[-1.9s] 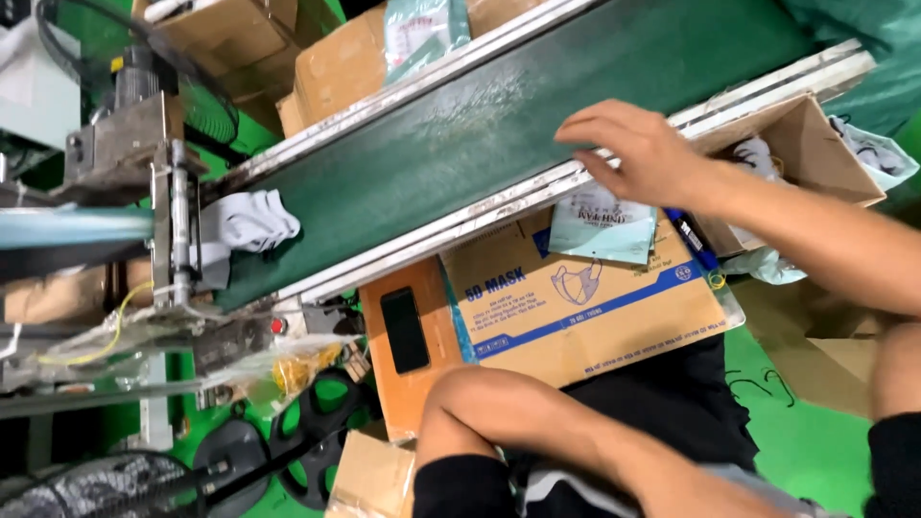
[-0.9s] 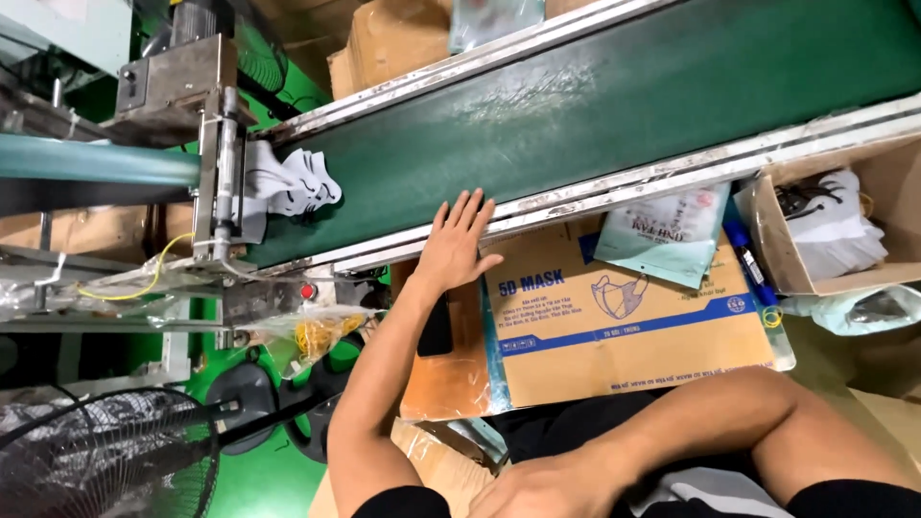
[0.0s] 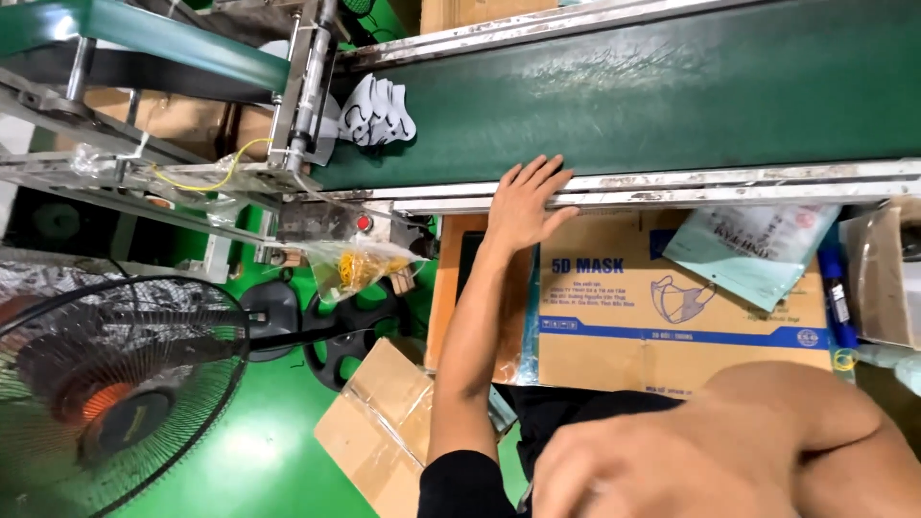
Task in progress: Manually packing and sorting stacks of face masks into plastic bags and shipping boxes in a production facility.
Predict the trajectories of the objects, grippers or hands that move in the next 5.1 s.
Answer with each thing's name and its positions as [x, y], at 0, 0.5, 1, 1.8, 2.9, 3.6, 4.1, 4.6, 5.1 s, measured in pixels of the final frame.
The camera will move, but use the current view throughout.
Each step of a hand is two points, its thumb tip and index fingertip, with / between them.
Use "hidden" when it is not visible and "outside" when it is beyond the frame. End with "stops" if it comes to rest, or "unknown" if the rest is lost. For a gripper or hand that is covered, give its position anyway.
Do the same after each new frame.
stack of grey face masks: [376, 112] [376, 112] [376, 112] [656, 181] [665, 264] [740, 304] [732, 318] [760, 299] [773, 251]
light green plastic mask pouch: [751, 248] [751, 248] [751, 248] [751, 248] [751, 248] [738, 254] [718, 272] [771, 230] [745, 244]
left hand: [575, 209]/[565, 170] [576, 201]/[569, 166] [565, 191]/[553, 151] [599, 199]/[627, 188] [617, 294]/[606, 257] [681, 320]/[685, 309] [671, 308]/[662, 297] [665, 310]/[667, 291] [639, 276]/[668, 270]

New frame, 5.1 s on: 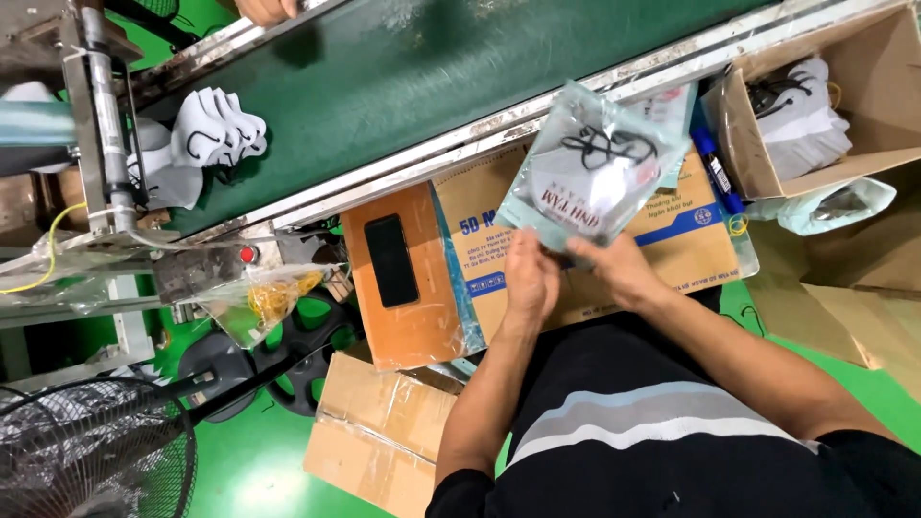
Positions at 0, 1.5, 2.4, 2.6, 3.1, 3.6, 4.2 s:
stack of grey face masks: [587, 176] [598, 280] [589, 271] [681, 26] hidden hidden hidden
light green plastic mask pouch: [590, 165] [581, 277] [577, 269] [667, 33] hidden hidden hidden
stack of grey face masks: [217, 129] [217, 129] [217, 129] [217, 129] [318, 82] [567, 201] [597, 213]
left hand: [519, 226]/[543, 210] [561, 268]/[561, 257] [534, 237]/[520, 232] [425, 152]/[398, 128] [332, 85]/[328, 70] [539, 224]/[546, 185] [506, 188]/[483, 173]
right hand: [570, 247]/[565, 237] [601, 248]/[599, 235] [622, 208]/[618, 200] [671, 135]/[662, 124] [667, 161]/[672, 144] [574, 209]/[571, 188] [612, 222]/[604, 202]

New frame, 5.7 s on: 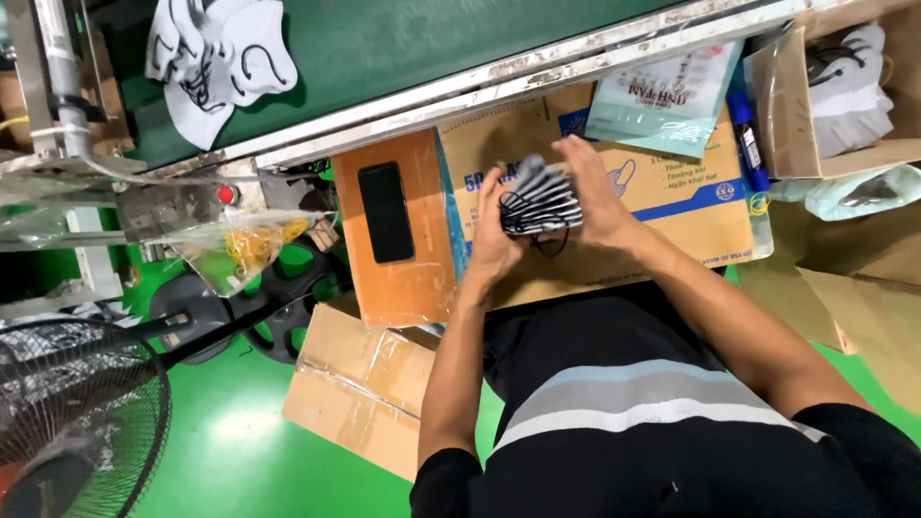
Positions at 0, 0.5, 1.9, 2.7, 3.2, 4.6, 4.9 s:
stack of grey face masks: [540, 199] [543, 188] [647, 176] [651, 175] [516, 194] [614, 213] [606, 168]
light green plastic mask pouch: [662, 98] [662, 98] [662, 98] [662, 98] [662, 98] [670, 108] [605, 154]
left hand: [531, 221]/[513, 179] [535, 214]/[484, 174] [609, 195]/[637, 183] [597, 185]/[631, 179] [499, 207]/[490, 187] [569, 224]/[568, 204] [552, 218]/[562, 214]
right hand: [542, 233]/[559, 148] [553, 213]/[556, 166] [655, 237]/[674, 172] [657, 220]/[682, 162] [648, 143]/[648, 129] [633, 187]/[633, 154] [595, 214]/[593, 189]

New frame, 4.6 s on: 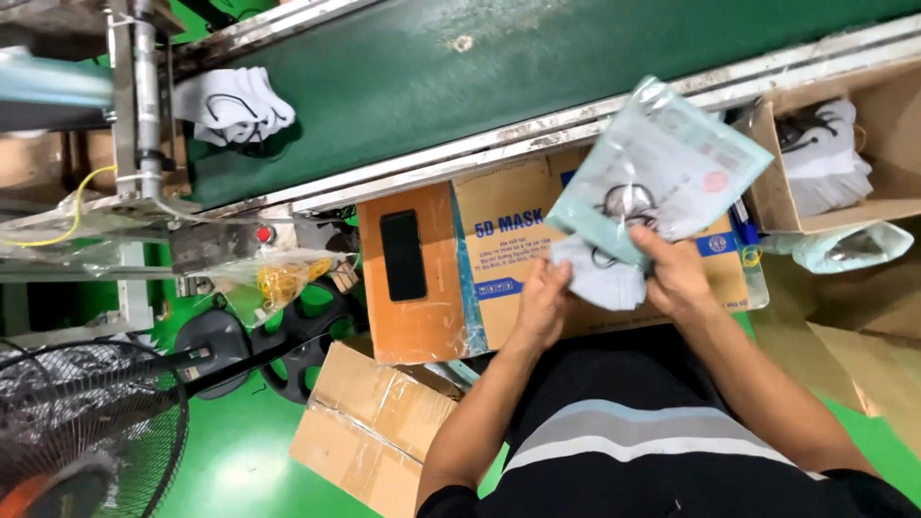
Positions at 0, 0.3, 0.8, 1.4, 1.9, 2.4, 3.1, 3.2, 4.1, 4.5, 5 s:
stack of grey face masks: [612, 259] [605, 219] [601, 280] [611, 319] [607, 315] [613, 322] [597, 311] [597, 312] [603, 306] [601, 308] [651, 287]
light green plastic mask pouch: [659, 170] [600, 214] [578, 284] [594, 318] [586, 318] [636, 312] [630, 302] [630, 303] [641, 301] [643, 301] [663, 280]
left hand: [572, 270]/[571, 251] [557, 265]/[567, 262] [552, 267]/[552, 257] [592, 311]/[588, 293] [581, 303]/[582, 293] [581, 309]/[582, 300] [574, 295]/[572, 288] [576, 297]/[575, 288] [575, 302]/[576, 293] [562, 301]/[562, 294] [506, 259]/[485, 268]
right hand: [630, 237]/[630, 209] [597, 261]/[595, 239] [611, 299]/[613, 264] [617, 293]/[612, 283] [608, 293]/[604, 286] [610, 296]/[604, 289] [596, 292]/[590, 283] [595, 292]/[590, 285] [604, 301]/[596, 288] [609, 291]/[604, 278] [676, 232]/[667, 219]

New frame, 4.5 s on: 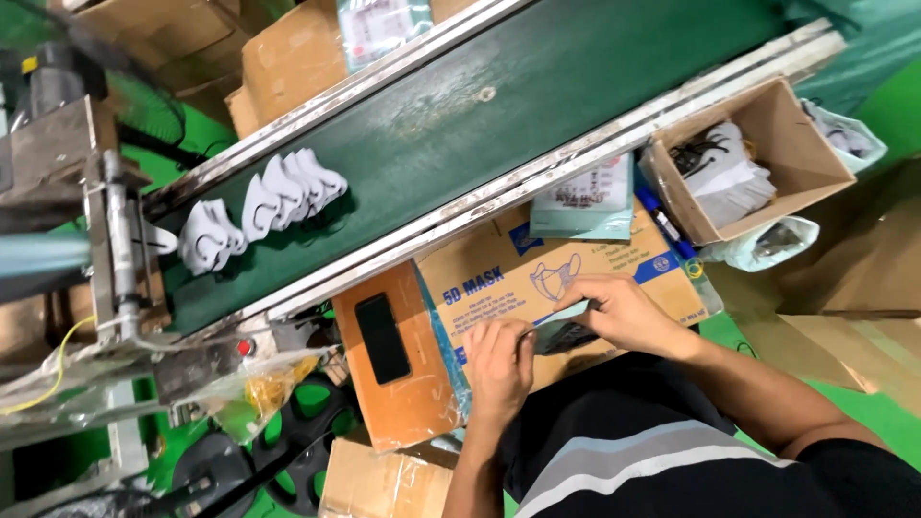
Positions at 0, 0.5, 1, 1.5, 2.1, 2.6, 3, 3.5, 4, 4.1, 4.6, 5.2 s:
stack of grey face masks: [564, 334] [610, 304] hidden hidden hidden hidden hidden hidden hidden hidden hidden hidden
light green plastic mask pouch: [561, 324] [606, 294] hidden hidden hidden hidden hidden hidden hidden hidden hidden hidden
stack of grey face masks: [294, 193] [294, 193] [284, 187] [526, 271] [520, 272] [493, 270] [497, 264] [491, 272] [491, 261] [487, 259] [488, 260] [481, 274]
single grey face mask: hidden hidden hidden hidden hidden hidden hidden hidden [709, 147] [691, 155] [638, 196] [774, 138]
left hand: [527, 334]/[524, 328] [472, 305]/[455, 318] [315, 196]/[285, 162] [520, 289]/[534, 256] [522, 300]/[501, 274] [486, 291]/[490, 273] [488, 291]/[492, 268] [484, 295]/[490, 276] [483, 286]/[493, 268] [482, 284]/[491, 265] [487, 285]/[492, 262] [475, 298]/[477, 272]
right hand: [570, 316]/[562, 305] [619, 250]/[608, 239] [669, 170]/[665, 166] [545, 271]/[537, 233] [530, 315]/[536, 228] [564, 271]/[557, 237] [603, 250]/[598, 236] [725, 187]/[757, 173] [729, 157]/[731, 157] [708, 165]/[714, 155] [649, 207]/[658, 204] [782, 168]/[793, 159]

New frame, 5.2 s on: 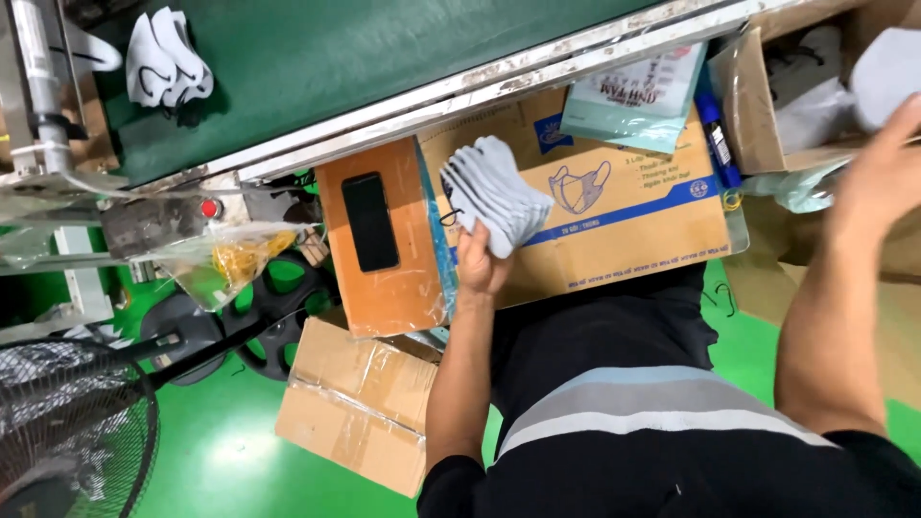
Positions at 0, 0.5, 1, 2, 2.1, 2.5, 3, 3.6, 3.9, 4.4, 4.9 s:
stack of grey face masks: [494, 194] [510, 204] [580, 186] [571, 248] [572, 245] [575, 246] [576, 243] [588, 234] [589, 208] [628, 199] [584, 277]
light green plastic mask pouch: [633, 95] [629, 91] [587, 131] [592, 176] [593, 172] [593, 175] [588, 157] [642, 144] [638, 133] [637, 194] [574, 276]
single grey face mask: [888, 75] [904, 84] [904, 84] [904, 84] [904, 84] outside [842, 83] [825, 86] stops
left hand: [483, 221]/[489, 191] [494, 231]/[494, 199] [557, 208]/[561, 185] [549, 242]/[543, 231] [549, 243]/[543, 232] [550, 243]/[545, 230] [552, 240]/[542, 228] [542, 234]/[534, 206] [560, 224]/[559, 215] [526, 209]/[550, 195] [562, 283]/[568, 263]
right hand: [887, 117]/[903, 107] [629, 141]/[635, 132] [598, 185]/[603, 176] outside outside outside [814, 108]/[830, 79] [601, 212]/[601, 172] [604, 203]/[603, 173] [581, 250]/[577, 244] [597, 269]/[604, 217]

